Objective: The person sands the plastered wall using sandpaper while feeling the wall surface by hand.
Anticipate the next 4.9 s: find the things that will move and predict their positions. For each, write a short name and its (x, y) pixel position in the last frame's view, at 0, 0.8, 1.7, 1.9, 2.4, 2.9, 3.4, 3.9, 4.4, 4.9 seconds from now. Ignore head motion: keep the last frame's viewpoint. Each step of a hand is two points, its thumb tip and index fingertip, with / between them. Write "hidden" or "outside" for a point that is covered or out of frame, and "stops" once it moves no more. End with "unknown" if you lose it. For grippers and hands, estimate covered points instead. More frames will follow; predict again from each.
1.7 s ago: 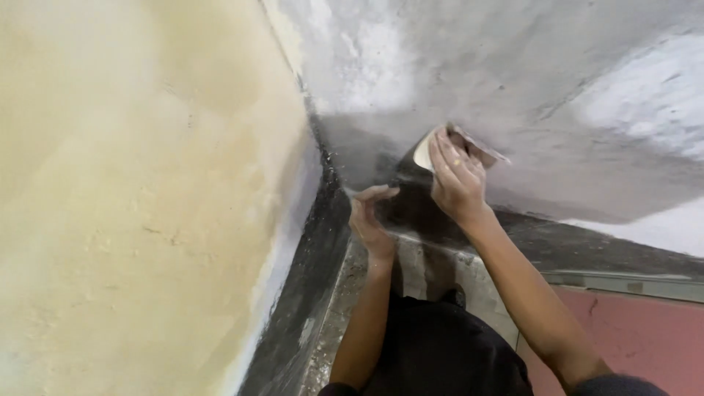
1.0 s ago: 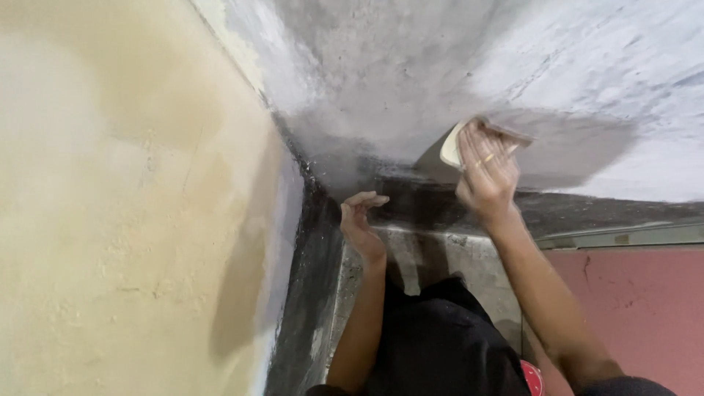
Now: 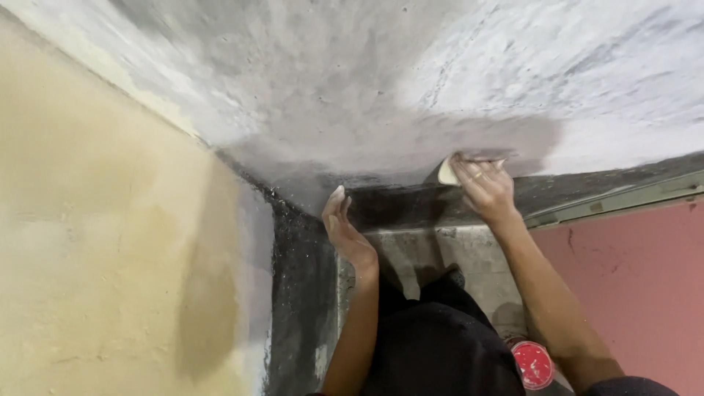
folded sandpaper sheet: (470, 164) (508, 179) (525, 163) (561, 150) (450, 177) (423, 168) (523, 151) (572, 156) (515, 174) (572, 161)
left hand: (330, 219)/(339, 195) (428, 211)/(434, 188) (458, 229)/(455, 203) (450, 226)/(447, 200) (427, 215)/(412, 185) (391, 202)/(378, 176) (414, 182)/(406, 151) (431, 190)/(421, 159) (478, 192)/(466, 164) (523, 198)/(510, 169)
right hand: (457, 176)/(445, 163) (512, 184)/(494, 174) (530, 167)/(517, 161) (555, 154)/(550, 146) (461, 183)/(448, 175) (428, 176)/(422, 170) (501, 158)/(497, 146) (561, 163)/(564, 147) (524, 174)/(522, 163) (544, 183)/(532, 173)

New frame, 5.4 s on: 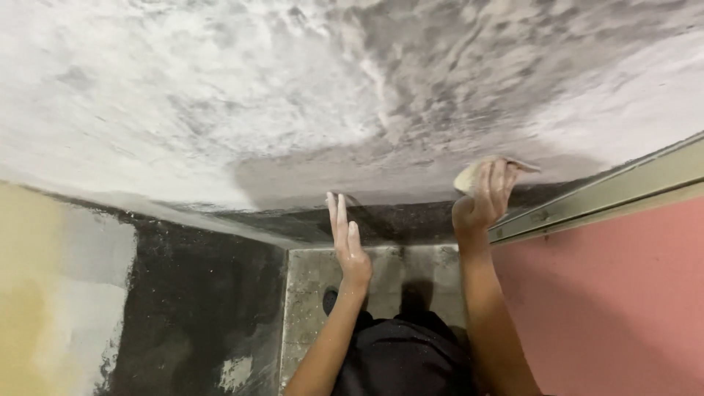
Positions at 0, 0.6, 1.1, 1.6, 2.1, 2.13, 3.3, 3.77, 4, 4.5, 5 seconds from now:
folded sandpaper sheet: (487, 172) (405, 201) (437, 209) (560, 176) (601, 147) (596, 146) (419, 204) (340, 195) (400, 191) (370, 188) (357, 182)
left hand: (350, 222)/(341, 194) (365, 232)/(357, 204) (362, 244)/(352, 216) (396, 239)/(387, 210) (420, 228)/(409, 198) (422, 227)/(411, 197) (322, 241)/(311, 211) (273, 223)/(269, 193) (243, 221)/(240, 191) (206, 216)/(205, 187) (199, 222)/(196, 193)
right hand: (423, 185)/(417, 170) (417, 211)/(405, 197) (446, 213)/(440, 200) (495, 210)/(490, 197) (574, 160)/(586, 141) (561, 165)/(568, 146) (426, 204)/(420, 195) (355, 202)/(348, 191) (364, 199)/(368, 179) (349, 191)/(346, 176) (355, 196)/(357, 171)

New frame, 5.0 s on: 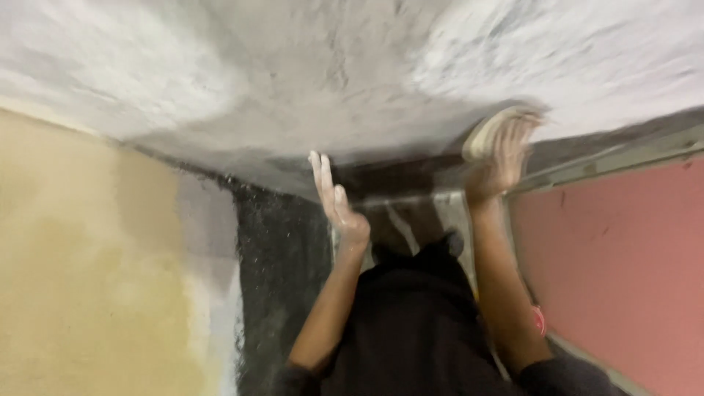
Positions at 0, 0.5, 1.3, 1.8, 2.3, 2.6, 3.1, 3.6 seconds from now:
folded sandpaper sheet: (498, 129) (484, 82) (245, 140) outside outside outside outside outside
left hand: (336, 187)/(324, 155) (328, 198)/(313, 168) (260, 208)/(247, 184) (282, 204)/(274, 168) (417, 153)/(402, 117) (520, 137)/(495, 102) (578, 147)/(558, 112) (538, 185)/(528, 153)
right hand: (494, 145)/(498, 116) (470, 106)/(470, 71) (265, 160)/(232, 146) (552, 19)/outside (694, 89)/outside outside outside (691, 135)/outside

